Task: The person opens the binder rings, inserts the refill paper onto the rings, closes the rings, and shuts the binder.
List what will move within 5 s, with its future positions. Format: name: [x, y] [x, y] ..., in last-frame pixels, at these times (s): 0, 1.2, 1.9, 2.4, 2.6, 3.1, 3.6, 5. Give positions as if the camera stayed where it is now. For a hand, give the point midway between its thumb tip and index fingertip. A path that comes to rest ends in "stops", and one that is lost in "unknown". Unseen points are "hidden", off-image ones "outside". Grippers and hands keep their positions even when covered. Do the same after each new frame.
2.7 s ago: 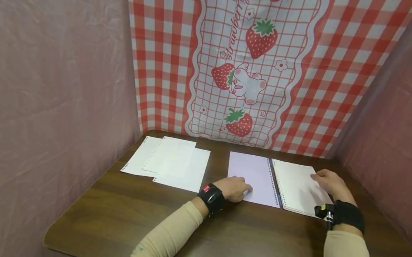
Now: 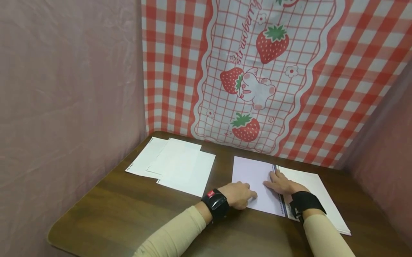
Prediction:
right hand: [270, 176] [285, 198] [286, 202] [285, 203] [284, 203] [285, 204] [284, 205] [290, 206]

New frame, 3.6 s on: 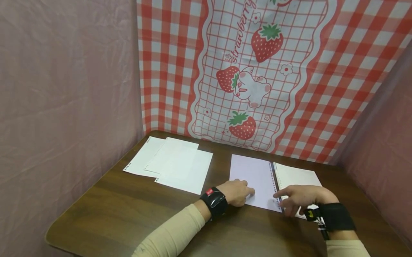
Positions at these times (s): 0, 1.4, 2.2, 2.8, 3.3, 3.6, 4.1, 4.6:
left hand: [253, 196] [252, 196] [252, 197] [252, 197] [252, 197] [251, 193] [213, 162] [192, 167]
right hand: [280, 200] [286, 201] [290, 204] [289, 205] [288, 205] [287, 204] [269, 169] [244, 162]

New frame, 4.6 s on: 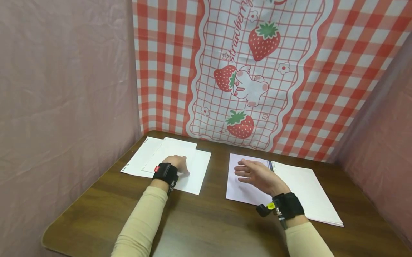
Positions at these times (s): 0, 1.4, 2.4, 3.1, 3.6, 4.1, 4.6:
right hand: [243, 161] [219, 164] [213, 162] [209, 169] [214, 162] [204, 172] [209, 177]

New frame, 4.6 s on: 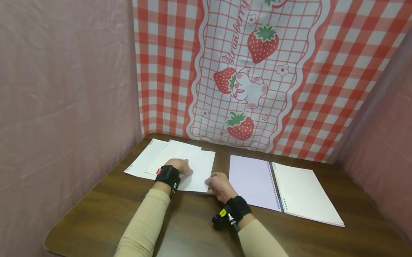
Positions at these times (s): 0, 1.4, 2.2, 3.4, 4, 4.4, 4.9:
white hole-punched refill sheet: [190, 171] [194, 171] [208, 155] [234, 151] [246, 151] [253, 151] [259, 152]
left hand: [193, 168] [189, 172] [205, 148] [220, 145] [227, 145] [232, 150] [238, 157]
right hand: [210, 178] [212, 179] [227, 165] [255, 157] [267, 157] [274, 158] [281, 159]

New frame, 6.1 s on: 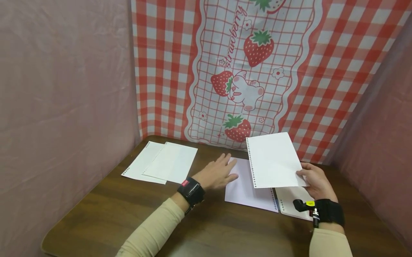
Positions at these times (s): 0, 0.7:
white hole-punched refill sheet: [275, 161] [288, 165]
right hand: [299, 166] [313, 171]

